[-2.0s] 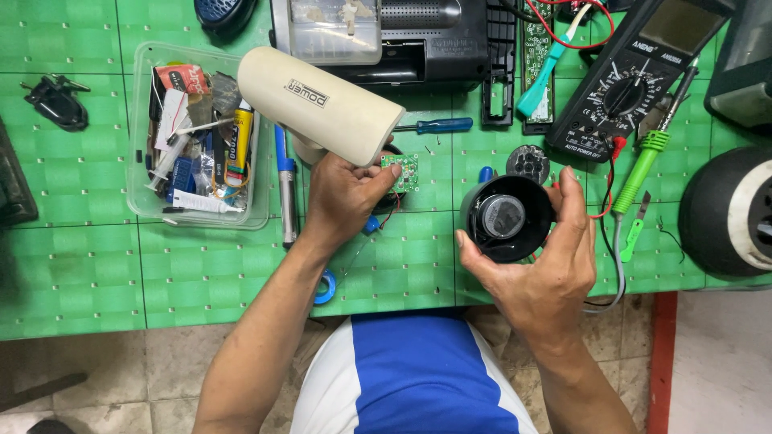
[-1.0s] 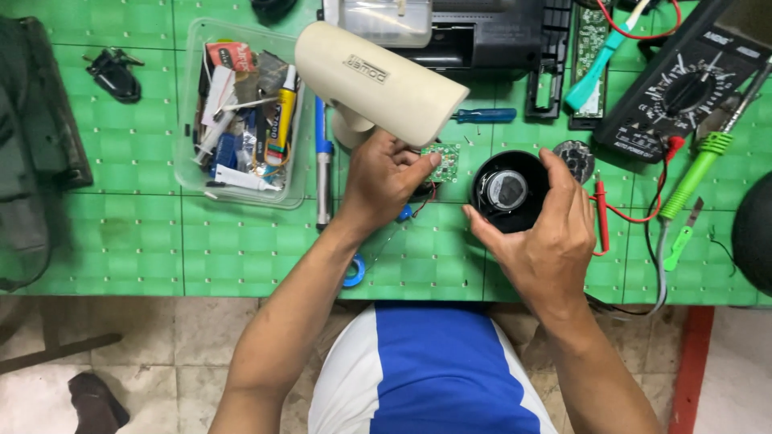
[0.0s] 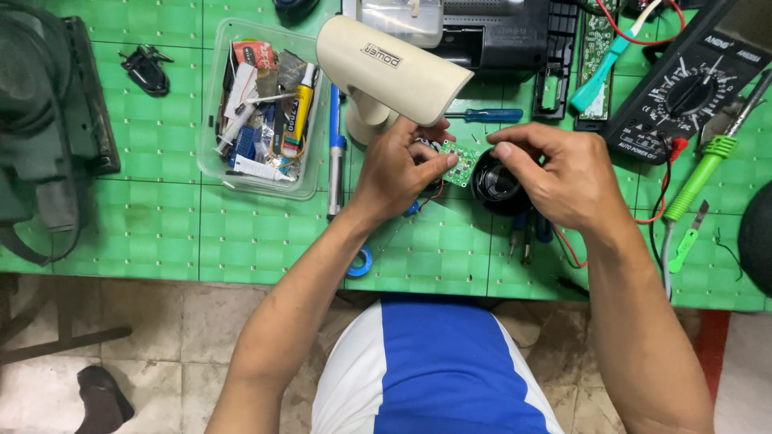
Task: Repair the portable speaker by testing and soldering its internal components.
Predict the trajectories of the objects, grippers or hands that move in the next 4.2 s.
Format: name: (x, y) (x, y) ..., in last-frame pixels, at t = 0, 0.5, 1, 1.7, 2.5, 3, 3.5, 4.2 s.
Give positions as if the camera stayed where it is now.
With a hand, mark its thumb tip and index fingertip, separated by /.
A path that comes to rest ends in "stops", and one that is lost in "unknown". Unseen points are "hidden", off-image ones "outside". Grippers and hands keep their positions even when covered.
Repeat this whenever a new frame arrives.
small green circuit board: (457, 165) (457, 159) (467, 153) (473, 148) (467, 153) (481, 159) (479, 163) (466, 139)
left hand: (452, 158)/(443, 125) (445, 152)/(432, 131) (484, 204)/(483, 194) (466, 197)/(466, 196) (464, 198)/(460, 194) (469, 206)/(464, 209) stops
right hand: (502, 148)/(491, 135) (482, 151)/(480, 157) (494, 146)/(494, 161) (499, 148)/(496, 156) (492, 155)/(496, 164) (505, 157)/(507, 178) (507, 163)/(515, 191) (478, 117)/(473, 108)

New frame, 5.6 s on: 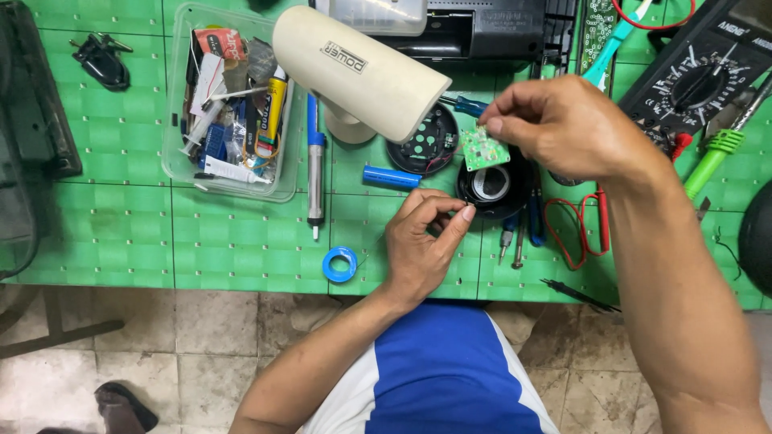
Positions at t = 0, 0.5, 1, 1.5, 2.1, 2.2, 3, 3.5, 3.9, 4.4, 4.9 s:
small green circuit board: (484, 147) (486, 167) (485, 171) (486, 171) (506, 168) stops
left hand: (469, 210)/(466, 209) (472, 211)/(469, 209) (471, 211)/(467, 209) (468, 210)/(465, 204) (471, 201)/(464, 204) (474, 199)/(465, 198) (467, 189)/(466, 179) (471, 194)/(480, 187) (463, 191)/(472, 185) (466, 191)/(476, 184) (470, 192)/(464, 198)
right hand: (488, 126)/(485, 133) (502, 152)/(498, 147) (500, 155)/(504, 152) (507, 147)/(513, 145) (496, 211)/(492, 200) (496, 213)/(488, 207) (494, 214)/(492, 214) (495, 218)/(496, 221) (515, 204)/(510, 204) (496, 182)/(491, 179) (492, 176)/(488, 177)

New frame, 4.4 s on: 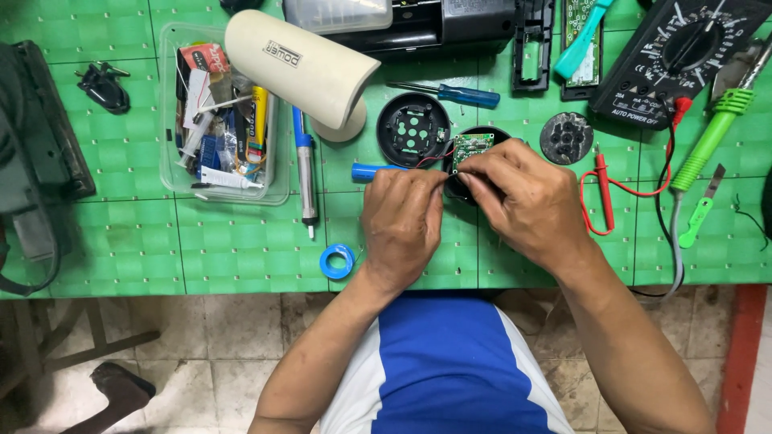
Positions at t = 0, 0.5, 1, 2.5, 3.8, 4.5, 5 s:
green-handled soldering iron: (733, 102) (733, 102) (733, 102) (733, 102) hidden outside (753, 191)
left hand: (437, 182)/(446, 173) (444, 182)/(438, 189) stops
right hand: (468, 170)/(462, 167) (464, 164)/(461, 166) (497, 165)/(491, 161) (550, 180)/(546, 178) unknown

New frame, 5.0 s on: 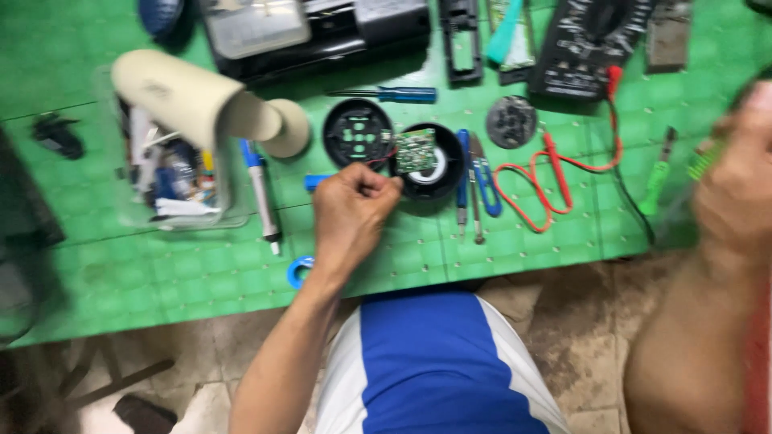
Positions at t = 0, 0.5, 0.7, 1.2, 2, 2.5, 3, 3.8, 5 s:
green-handled soldering iron: (708, 157) (605, 164) (551, 193) (536, 197) (592, 180) (610, 167) (564, 194) (544, 220) (532, 226)
blue solder wire spool: (302, 271) (302, 271) (302, 271) (302, 271) (302, 271) (302, 271) (312, 266) (335, 254) (340, 251)
left hand: (398, 181)/(390, 194) (401, 182)/(392, 200) (399, 183)/(390, 200) (401, 184)/(392, 201) (353, 204)/(344, 211) (320, 263)/(292, 255) (319, 244)/(317, 242) (356, 219)/(354, 229) (361, 216)/(359, 226)
right hand: (745, 119)/(741, 102) (619, 190)/(613, 164) (567, 205)/(581, 181) (559, 207)/(568, 195) (607, 198)/(623, 177) (621, 190)/(636, 171) (585, 206)/(582, 201) (568, 233)/(570, 215) (556, 242)/(555, 218)

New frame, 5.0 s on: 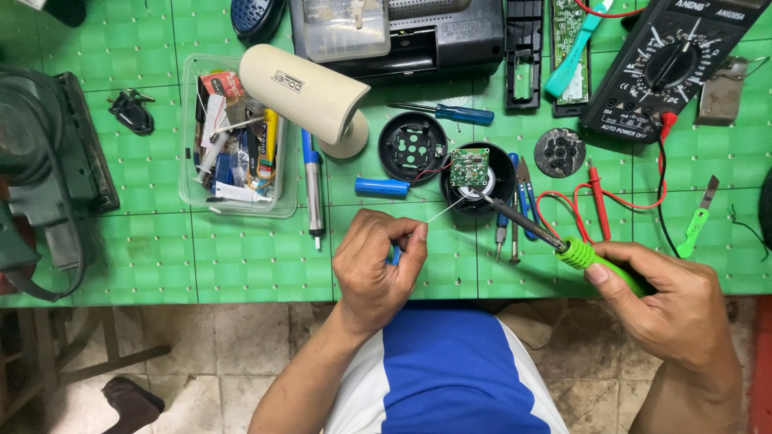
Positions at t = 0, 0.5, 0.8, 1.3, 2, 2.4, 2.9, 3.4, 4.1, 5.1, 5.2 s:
green-handled soldering iron: (577, 253) (576, 254) (577, 253) (599, 243) (596, 240) (590, 244) (582, 244) (577, 244) (568, 243) stops
blue solder wire spool: (394, 253) (395, 254) (393, 254) (374, 257) (354, 260) stops
left hand: (420, 223)/(417, 232) (420, 223)/(417, 232) (419, 225)/(414, 234) (385, 231)/(377, 238) (439, 216)/(426, 211) (444, 202)/(438, 198) (440, 202)/(442, 196) stops
right hand: (596, 273)/(596, 249) (595, 272)/(596, 248) (596, 271)/(598, 247) (615, 260)/(619, 244) (612, 257)/(618, 242) (608, 258)/(613, 242) (599, 259)/(607, 241) (594, 258)/(602, 240) (585, 256)/(595, 243) (579, 258)/(592, 244) (579, 259)/(592, 244)

